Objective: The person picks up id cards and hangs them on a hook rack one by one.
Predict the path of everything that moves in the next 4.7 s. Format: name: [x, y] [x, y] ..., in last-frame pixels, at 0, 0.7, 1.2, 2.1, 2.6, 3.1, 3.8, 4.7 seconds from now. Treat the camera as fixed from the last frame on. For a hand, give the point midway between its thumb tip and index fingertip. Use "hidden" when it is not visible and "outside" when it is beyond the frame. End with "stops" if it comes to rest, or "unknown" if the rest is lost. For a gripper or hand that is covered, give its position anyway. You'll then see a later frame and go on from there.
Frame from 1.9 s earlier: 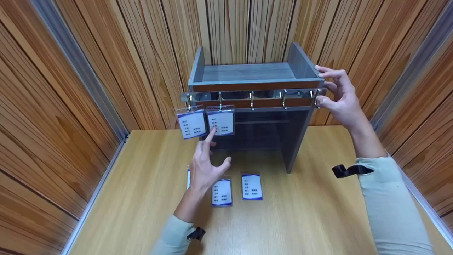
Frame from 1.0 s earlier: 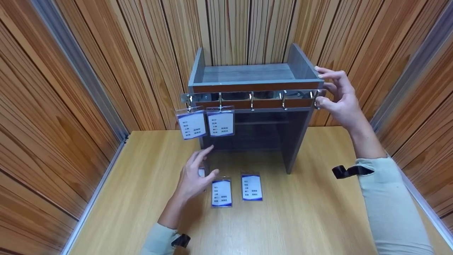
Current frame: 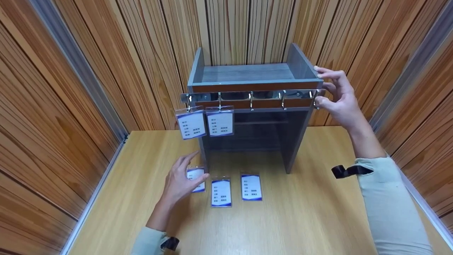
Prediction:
left hand: [206, 163] [206, 168] [205, 170] [202, 174] [202, 174] [201, 176] [199, 178] [196, 176]

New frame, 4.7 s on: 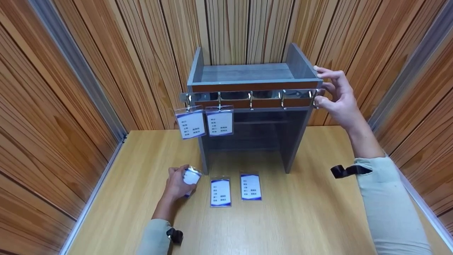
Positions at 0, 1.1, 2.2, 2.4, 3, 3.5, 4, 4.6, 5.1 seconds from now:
white and blue ID card: [190, 179] [188, 181] [197, 179] [200, 178] [205, 175] [213, 172] [220, 168] [228, 162] [235, 156]
left hand: [195, 176] [194, 174] [206, 174] [207, 174] [211, 169] [217, 166] [222, 162] [229, 157] [235, 152]

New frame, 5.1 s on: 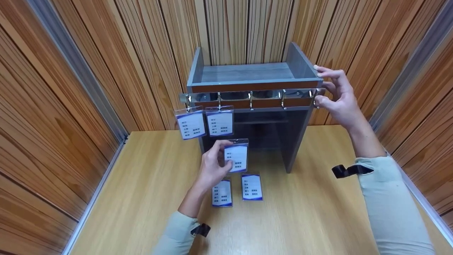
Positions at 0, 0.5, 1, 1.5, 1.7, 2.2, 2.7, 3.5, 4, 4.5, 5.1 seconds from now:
white and blue ID card: [236, 157] [244, 151] [251, 145] [255, 137] [255, 134] [254, 129] [254, 128] stops
left hand: [236, 152] [243, 147] [250, 141] [253, 133] [253, 130] [253, 124] [253, 121] [252, 120] [253, 121] [249, 121] [249, 121]

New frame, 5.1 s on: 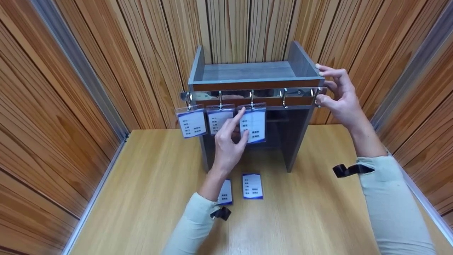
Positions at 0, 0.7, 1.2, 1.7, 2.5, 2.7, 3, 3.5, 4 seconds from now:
left hand: [250, 120] [247, 129] [245, 134] [244, 138] [238, 153] [235, 157] [228, 162] [217, 169] [216, 174]

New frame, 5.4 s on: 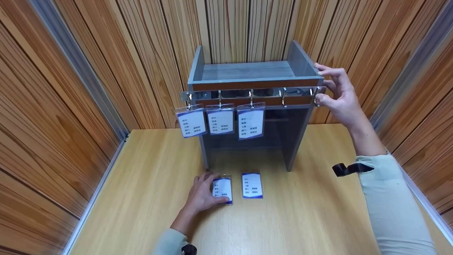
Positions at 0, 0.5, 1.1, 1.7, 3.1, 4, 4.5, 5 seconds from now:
white and blue ID card: [222, 190] [222, 190] [222, 188] [222, 185] [219, 182] [223, 178] [230, 176] [238, 172]
left hand: [228, 186] [228, 187] [227, 189] [228, 187] [225, 180] [228, 175] [235, 172] [241, 171]

